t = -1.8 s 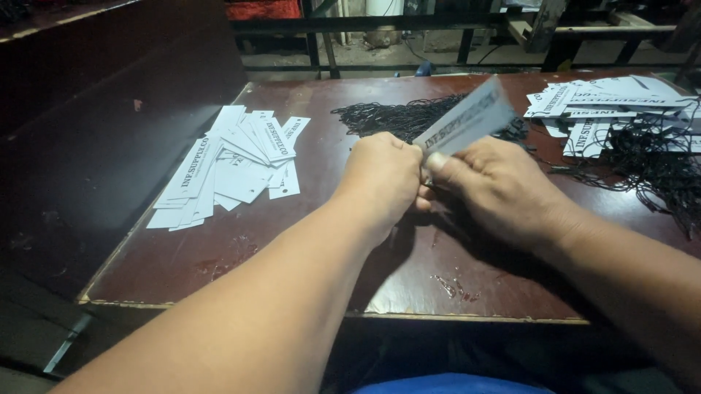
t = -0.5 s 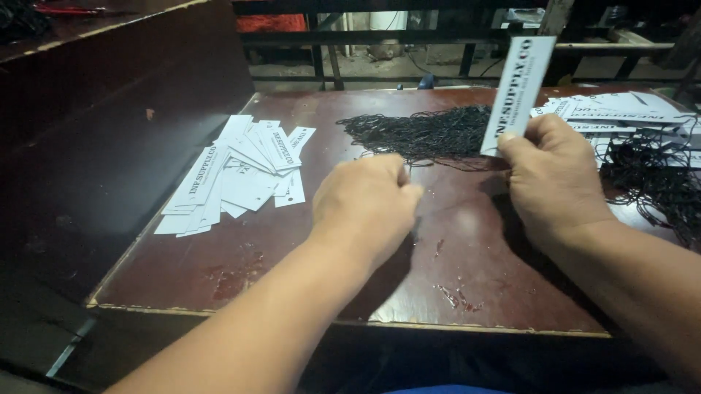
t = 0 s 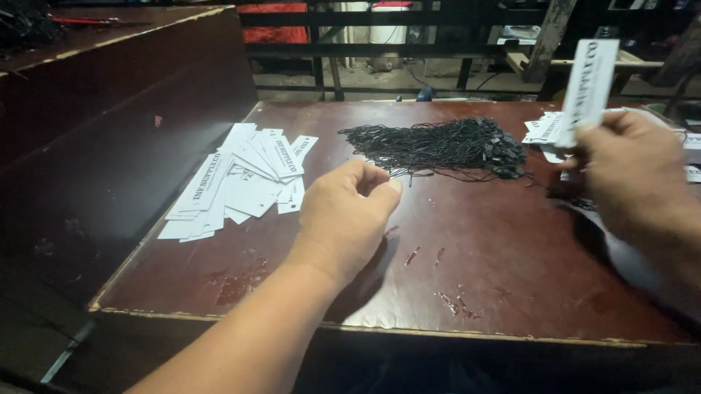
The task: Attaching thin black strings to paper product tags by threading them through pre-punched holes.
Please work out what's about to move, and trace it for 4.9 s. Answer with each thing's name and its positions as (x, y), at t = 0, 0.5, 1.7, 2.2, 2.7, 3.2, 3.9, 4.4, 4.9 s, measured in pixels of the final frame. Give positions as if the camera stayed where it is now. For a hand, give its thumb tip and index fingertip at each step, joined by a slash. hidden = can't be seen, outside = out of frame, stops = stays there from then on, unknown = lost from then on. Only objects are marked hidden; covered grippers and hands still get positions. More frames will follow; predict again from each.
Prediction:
white printed paper tag: (586, 93) hidden (583, 129) stops
left hand: (393, 185)/(392, 196) (389, 199)/(394, 210) (482, 213)/(472, 195) (446, 193)/(425, 185) (442, 195)/(422, 188) (439, 194)/(421, 189) (438, 196)/(419, 189) (451, 200)/(434, 187) (516, 217)/(514, 207)
right hand: (579, 128)/(571, 124) (586, 130)/(580, 112) (520, 180)/(517, 169) (526, 182)/(519, 171) (529, 184)/(522, 180) (526, 164)/(524, 177) (523, 177)/(522, 182) (530, 156)/(535, 170) (527, 169)/(518, 164)

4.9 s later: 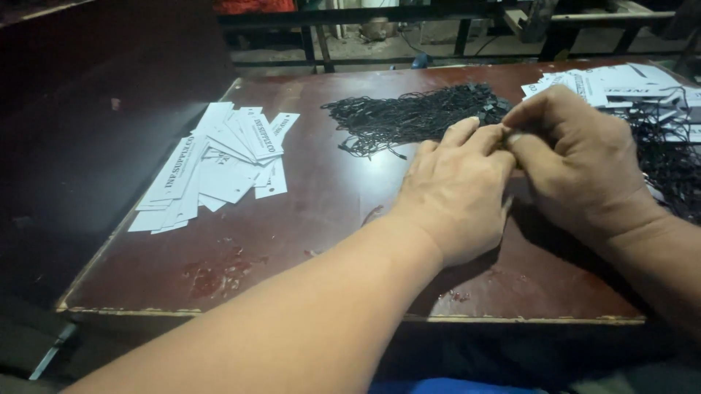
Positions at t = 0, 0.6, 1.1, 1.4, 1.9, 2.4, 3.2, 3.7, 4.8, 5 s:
thin black string: hidden (529, 120) (523, 140) (545, 125) (538, 110) (464, 174) (426, 166) (409, 166) (428, 143) (428, 143)
left hand: (508, 187)/(506, 176) (502, 175)/(521, 142) (477, 171)/(492, 130) (446, 164)/(471, 134) (431, 152)/(461, 127) (398, 150)/(409, 159) (409, 158)/(416, 156) (410, 155)/(414, 130) (265, 145)/(230, 146) (261, 151)/(233, 144)
right hand: (521, 134)/(510, 129) (530, 159)/(535, 116) (560, 125)/(533, 136) (598, 107)/(564, 121) (609, 104)/(570, 120) (534, 145)/(522, 160) (430, 199)/(426, 155) (416, 178)/(410, 157) (434, 149)/(433, 171) (435, 151)/(435, 170)

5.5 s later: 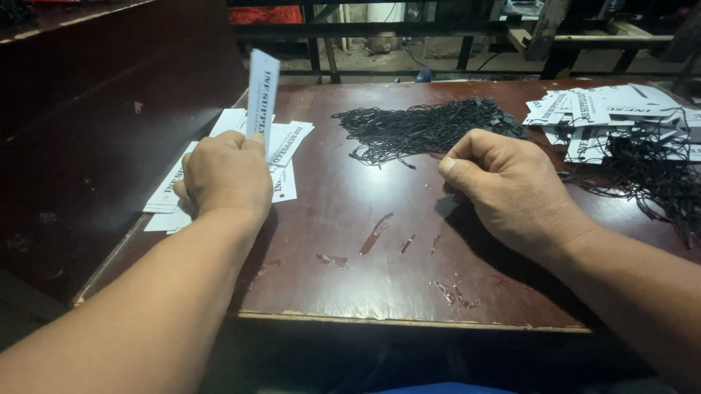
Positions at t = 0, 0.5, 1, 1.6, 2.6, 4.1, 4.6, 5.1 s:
white printed paper tag: (262, 101) (264, 117) (273, 137) (279, 141) (278, 149) (256, 131) (251, 135) (342, 141)
left hand: (252, 137)/(266, 164) (248, 143)/(244, 146) (235, 150)/(243, 149) (235, 130)/(235, 152) (272, 162)/(256, 158) (234, 138)/(235, 148) (227, 134)/(227, 146) (323, 148)/(331, 133)

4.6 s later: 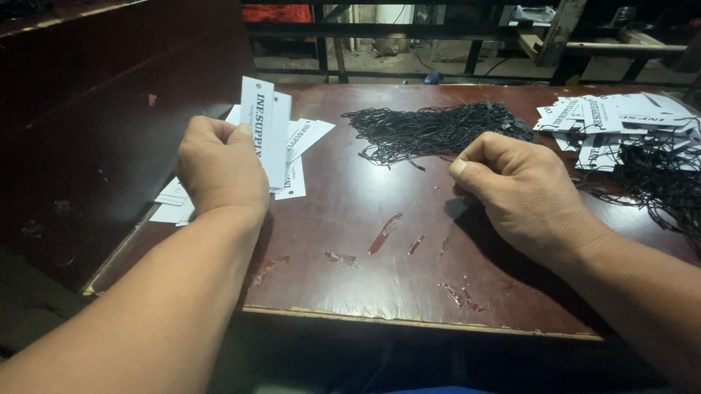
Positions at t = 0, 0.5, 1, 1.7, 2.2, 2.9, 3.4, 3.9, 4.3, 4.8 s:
thin black string: (447, 160) (450, 160) hidden hidden hidden hidden (443, 164) (444, 164) (451, 161) (439, 187)
white printed paper tag: (262, 131) (353, 140) (468, 219) (465, 222) (469, 235) (495, 201) (517, 102) (507, 106) (528, 99) (542, 97)
left hand: (238, 129)/(238, 142) (334, 146)/(342, 132) (457, 170)/(444, 174) (442, 164)/(461, 179) (441, 166)/(438, 186) (417, 171)/(426, 186) (415, 169)/(423, 182) (371, 123)/(377, 113) (341, 131)/(339, 130) (386, 168)/(391, 185)
right hand: (454, 166)/(453, 184) (457, 165)/(454, 182) (454, 171)/(453, 188) (453, 171)/(455, 187) (451, 181)/(443, 196) (444, 187)/(439, 190) (476, 141)/(480, 178) (477, 148)/(470, 169) (493, 140)/(483, 152) (508, 133)/(508, 146)

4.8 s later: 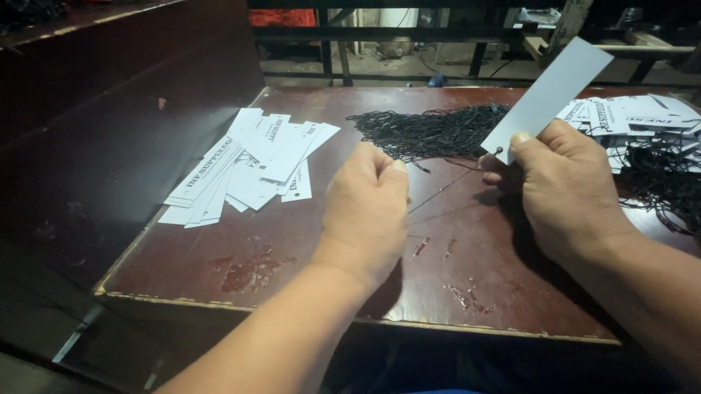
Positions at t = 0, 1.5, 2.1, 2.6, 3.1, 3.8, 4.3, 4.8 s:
white printed paper tag: (545, 101) hidden (608, 120) (603, 118) stops
thin black string: hidden hidden hidden hidden (490, 170) (490, 170) (531, 175) (512, 175)
left hand: (391, 171)/(395, 188) (393, 179)/(398, 181) (395, 173)/(395, 189) (398, 172)/(397, 188) (399, 173)/(400, 190) (413, 176)/(411, 195) (496, 202)/(504, 196) (466, 175)/(490, 154)

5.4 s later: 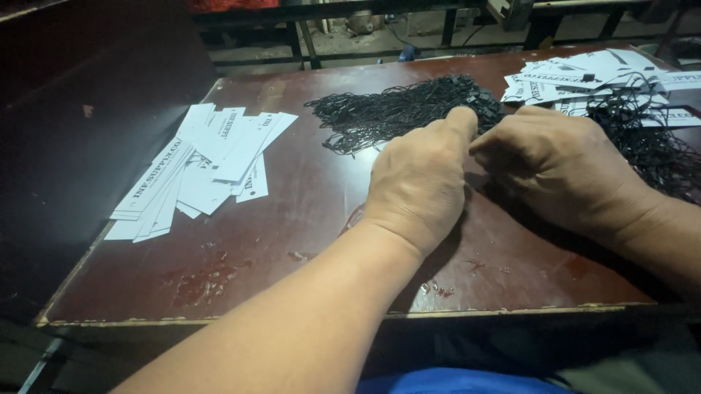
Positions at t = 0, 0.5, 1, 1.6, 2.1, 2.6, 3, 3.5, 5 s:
thin black string: (473, 153) (469, 149) (453, 148) (445, 151) (426, 160) (424, 151) (427, 148) (423, 148) hidden
white printed paper tag: hidden hidden hidden hidden hidden (249, 134) (239, 127) (273, 135) (388, 219)
left hand: (457, 156)/(459, 149) (447, 141)/(428, 141) (415, 143)/(401, 162) (422, 151)/(412, 168) (418, 142)/(413, 175) (262, 156)/(225, 149) (218, 141)/(204, 134) (272, 138)/(263, 123) (379, 143)/(386, 182)
right hand: (476, 168)/(478, 156) (494, 141)/(491, 139) (487, 152)/(485, 142) (446, 172)/(448, 134) (422, 168)/(431, 166) (426, 157)/(429, 164) (428, 155)/(433, 164) (431, 157)/(433, 162) (395, 165)/(396, 174)

